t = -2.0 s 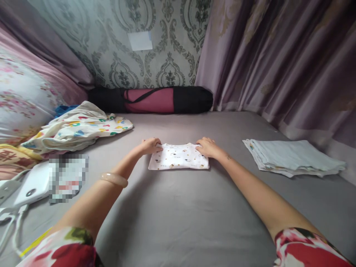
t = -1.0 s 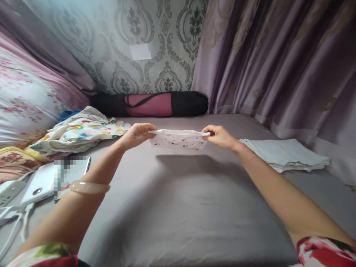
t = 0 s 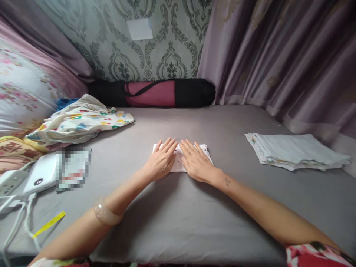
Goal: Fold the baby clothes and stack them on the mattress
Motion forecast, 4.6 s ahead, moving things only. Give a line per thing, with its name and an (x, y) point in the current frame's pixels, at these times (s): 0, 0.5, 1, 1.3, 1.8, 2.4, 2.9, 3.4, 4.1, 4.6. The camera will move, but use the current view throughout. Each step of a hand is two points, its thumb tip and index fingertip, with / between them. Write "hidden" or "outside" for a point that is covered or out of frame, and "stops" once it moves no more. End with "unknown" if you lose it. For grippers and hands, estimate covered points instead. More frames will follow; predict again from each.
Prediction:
left hand: (174, 155)/(178, 144) (178, 156)/(178, 145) (174, 154)/(174, 144) (174, 155)/(173, 146) (164, 154)/(163, 145) (161, 151)/(161, 144) (157, 148)/(159, 142) (151, 144)/(155, 140) (151, 144)/(154, 141) (159, 150)/(161, 142)
right hand: (183, 159)/(179, 145) (180, 158)/(178, 145) (184, 156)/(183, 144) (185, 156)/(184, 145) (193, 155)/(193, 144) (193, 155)/(193, 145) (184, 154)/(185, 143) (173, 157)/(171, 146) (148, 157)/(152, 145) (172, 153)/(174, 142)

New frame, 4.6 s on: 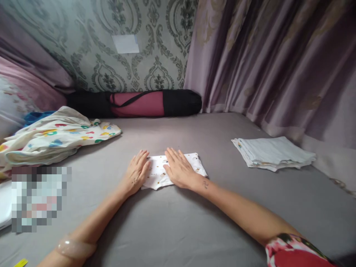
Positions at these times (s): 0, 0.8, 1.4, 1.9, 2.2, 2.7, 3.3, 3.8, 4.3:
white baby garment with tiny prints: (170, 170) (172, 170) (173, 170) (199, 154) (250, 148) (287, 147) (283, 148) (277, 148) (233, 140)
left hand: (149, 163)/(151, 154) (147, 165)/(141, 167) (155, 165)/(145, 172) (186, 140)/(181, 143) (229, 136)/(224, 136) (265, 141)/(258, 140) (261, 146)/(256, 145) (260, 153)/(256, 153) (257, 156)/(252, 154)
right hand: (163, 165)/(165, 152) (205, 156)/(207, 165) (195, 166)/(202, 170) (224, 155)/(228, 160) (274, 146)/(277, 148) (314, 144)/(309, 144) (307, 143)/(305, 141) (306, 146)/(305, 143) (277, 138)/(279, 138)

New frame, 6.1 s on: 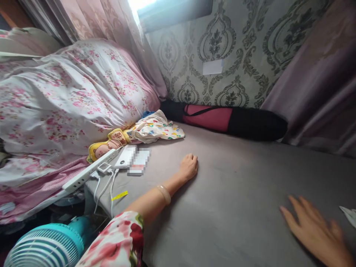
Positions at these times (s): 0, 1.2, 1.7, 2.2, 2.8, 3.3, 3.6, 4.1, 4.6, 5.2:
baby shirt with colorful letters: (159, 131) (162, 130) (161, 129) (161, 128) (168, 132) (170, 121) (191, 111) (232, 131) (251, 167) (249, 163)
left hand: (196, 162)/(196, 162) (160, 136)/(160, 137) unknown

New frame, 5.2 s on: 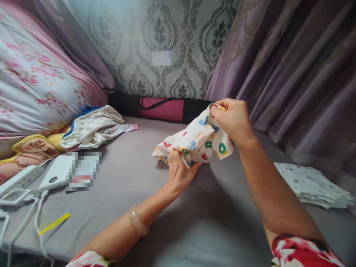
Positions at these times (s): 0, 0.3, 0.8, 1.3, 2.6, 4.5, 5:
baby shirt with colorful letters: (195, 142) (199, 138) (179, 176) (179, 178) (183, 174) (195, 114) (189, 115)
left hand: (197, 162)/(184, 153) (174, 149)/(177, 145) (148, 164)/(152, 166) (171, 170)/(166, 172) (169, 151)/(170, 154) (167, 66)/(165, 68) (168, 61)/(166, 64)
right hand: (210, 104)/(210, 108) (218, 101)/(218, 105) (205, 172)/(209, 178) (195, 174)/(198, 177) (201, 157)/(197, 158) (217, 70)/(220, 74) (217, 76)/(220, 79)

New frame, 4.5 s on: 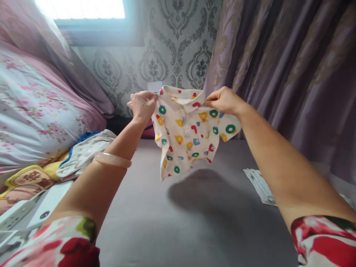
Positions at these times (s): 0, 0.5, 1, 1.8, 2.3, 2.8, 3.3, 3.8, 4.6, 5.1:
baby shirt with colorful letters: (187, 133) (182, 134) (177, 134) (183, 124) hidden outside (179, 228) (180, 207) (181, 197) (181, 196)
left hand: (160, 98)/(159, 99) (161, 95)/(160, 96) (162, 100)/(158, 99) (148, 91)/(149, 89) unknown
right hand: (201, 99)/(203, 101) (202, 103)/(204, 104) (206, 103)/(209, 104) (222, 88)/(216, 87) (328, 116)/(287, 97) (229, 139)/(216, 132) (199, 166)/(197, 166) (198, 159)/(196, 160) (190, 153)/(193, 156) (191, 152)/(191, 154)

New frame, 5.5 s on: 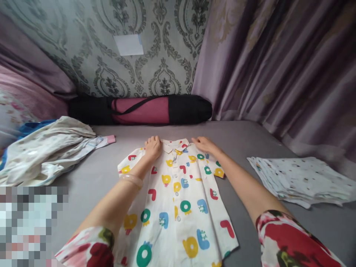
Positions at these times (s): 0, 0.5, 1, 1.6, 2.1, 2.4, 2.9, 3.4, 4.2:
left hand: (160, 142)/(159, 140) (189, 152)/(191, 147) (188, 152)/(189, 145) (189, 153)/(190, 145) (188, 153)/(189, 145) (188, 153)/(187, 144) (132, 152)/(133, 152) (135, 155)/(132, 154) (124, 155)/(124, 153)
right hand: (192, 139)/(196, 146) (212, 152)/(217, 152) (218, 149)/(218, 150) (197, 151)/(195, 144) (201, 157)/(207, 149) (209, 159)/(214, 151) (175, 153)/(171, 150) (144, 156)/(146, 148) (138, 161)/(142, 150)

